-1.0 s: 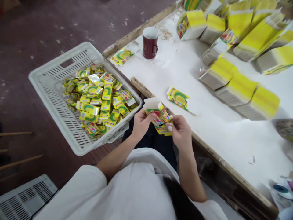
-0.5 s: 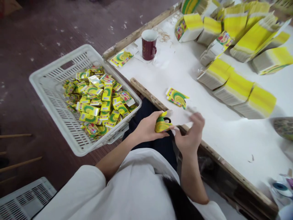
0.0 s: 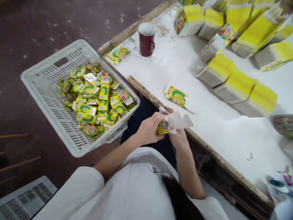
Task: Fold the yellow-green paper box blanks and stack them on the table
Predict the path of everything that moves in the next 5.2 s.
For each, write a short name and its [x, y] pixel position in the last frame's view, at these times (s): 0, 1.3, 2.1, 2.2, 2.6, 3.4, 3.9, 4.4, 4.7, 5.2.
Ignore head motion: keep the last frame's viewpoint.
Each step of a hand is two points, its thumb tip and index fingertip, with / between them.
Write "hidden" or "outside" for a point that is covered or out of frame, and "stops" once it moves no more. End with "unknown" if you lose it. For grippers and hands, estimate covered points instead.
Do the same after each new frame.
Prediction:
yellow-green paper box: [167, 126] [99, 99] stops
yellow-green paper box: [177, 96] [178, 96] [147, 114] [157, 115] [162, 123] [160, 124] [163, 126] [105, 104] [70, 109] [70, 109]
yellow-green paper box: hidden hidden [178, 97] [178, 97] [178, 97] [178, 97] [178, 97] [178, 97] [180, 96] [148, 120]
left hand: [164, 133]/[166, 119] [135, 108]/[142, 108] [140, 113]/[155, 111] [151, 115]/[157, 111] [162, 131]/[159, 105] [165, 131]/[164, 115] [160, 131]/[161, 116] [123, 111]/[136, 107] [151, 113]/[151, 109] [150, 115]/[157, 110]
right hand: [167, 125]/[164, 109] [179, 102]/[187, 103] [151, 131]/[159, 119] [159, 125]/[162, 118] [177, 126]/[169, 127] [162, 129]/[161, 114] [165, 131]/[162, 124] [182, 105]/[186, 102] [180, 104]/[187, 104] [153, 134]/[160, 126]

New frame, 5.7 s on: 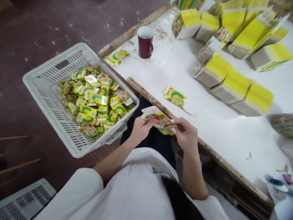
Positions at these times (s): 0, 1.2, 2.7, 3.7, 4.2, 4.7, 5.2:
yellow-green paper box: [159, 120] [165, 122] [95, 98] stops
yellow-green paper box: [175, 97] [175, 97] [178, 97] [148, 117] [159, 120] [165, 129] [163, 129]
left hand: [158, 118]/[159, 115] [158, 132]/[161, 116] [130, 109]/[139, 110] [146, 121]/[151, 114] [161, 135]/[155, 103] [169, 139]/[167, 117] [161, 134]/[162, 115]
right hand: [173, 125]/[173, 123] [168, 125]/[170, 112] [181, 104]/[187, 104] [152, 132]/[159, 125] [175, 124]/[169, 126] [166, 122]/[164, 112] [165, 129]/[162, 115]

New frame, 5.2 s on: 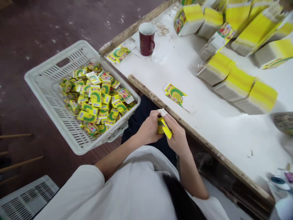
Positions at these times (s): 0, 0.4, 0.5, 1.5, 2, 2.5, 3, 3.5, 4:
yellow-green paper box: [164, 126] [159, 120] [160, 121] [93, 96] [93, 96] hidden hidden hidden hidden
yellow-green paper box: [175, 95] [175, 95] [175, 95] [175, 94] [148, 110] [150, 108] [161, 122] [166, 125] [159, 123]
left hand: [162, 132]/[163, 113] [161, 128]/[158, 114] [161, 129]/[159, 115] [135, 102]/[142, 103] unknown
right hand: [166, 126]/[163, 112] [165, 126]/[161, 115] [167, 126]/[160, 120] [177, 103]/[184, 100] [159, 118]/[162, 119] [155, 121]/[158, 117] [174, 122]/[168, 126] [167, 121]/[163, 108] [159, 126]/[157, 110]

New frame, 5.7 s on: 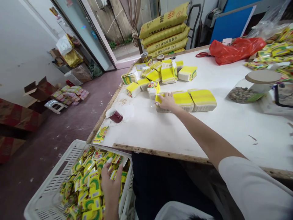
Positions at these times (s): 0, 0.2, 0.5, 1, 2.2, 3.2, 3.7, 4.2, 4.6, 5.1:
bundle of yellow box blanks: [163, 101] [158, 107] [151, 111] [150, 114] [154, 130] [153, 132] [159, 130] [162, 130] [165, 133] [167, 133]
thin clear plastic tie: hidden hidden hidden hidden hidden [167, 134] [169, 132] [172, 133] [179, 136] hidden
left hand: [121, 165]/[112, 162] [130, 160]/[124, 155] [138, 162]/[133, 155] [144, 175]/[140, 165] [154, 131]/[147, 128] [156, 136]/[145, 119] [162, 140]/[156, 119] [163, 141]/[158, 119] [164, 143]/[158, 120] [165, 145]/[158, 121]
right hand: [155, 102]/[160, 97] [152, 110]/[154, 103] [141, 114]/[146, 106] [143, 121]/[145, 111] [167, 133]/[164, 131] [169, 136]/[170, 136] [170, 133]/[169, 132] [175, 133]/[176, 134] [181, 135]/[180, 137] [192, 123]/[182, 126]

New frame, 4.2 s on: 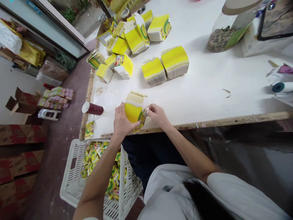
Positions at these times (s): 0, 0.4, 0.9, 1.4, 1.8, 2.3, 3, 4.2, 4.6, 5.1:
bundle of yellow box blanks: [135, 111] [135, 115] [135, 115] [137, 117] [138, 119] [140, 120] [140, 118] [142, 115] [144, 115] [147, 118]
left hand: [139, 121]/[126, 102] [139, 124]/[124, 103] [138, 126]/[123, 105] [141, 129]/[127, 105] [139, 133]/[132, 107] [139, 133]/[133, 110] [140, 134]/[132, 108] [140, 133]/[133, 107] [141, 131]/[134, 106] [144, 136]/[136, 110]
right hand: [147, 112]/[148, 112] [145, 114]/[148, 115] [146, 99]/[141, 104] [139, 89]/[133, 98] [138, 90]/[137, 99] [139, 90]/[140, 93] [143, 84]/[145, 89] [163, 75]/[155, 87] [170, 79]/[161, 91] [176, 82]/[171, 97]

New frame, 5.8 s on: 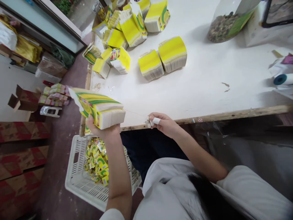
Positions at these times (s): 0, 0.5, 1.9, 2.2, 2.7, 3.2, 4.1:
bundle of yellow box blanks: [101, 110] [130, 113] [143, 107] [144, 105] [141, 104] [144, 105] [143, 105]
thin clear plastic tie: [140, 116] [153, 115] [166, 118] [160, 119] hidden hidden hidden
left hand: [95, 115]/[105, 97] [116, 119]/[126, 113] [134, 106]/[139, 100] [135, 105]/[141, 98] [133, 103]/[137, 97] [138, 105]/[140, 97] [138, 104]/[142, 97]
right hand: [150, 118]/[154, 122] [168, 94]/[171, 100] [169, 120]/[174, 119] [162, 120]/[162, 119] [160, 137]/[164, 142] [203, 119]/[203, 118] [261, 119]/[270, 122]

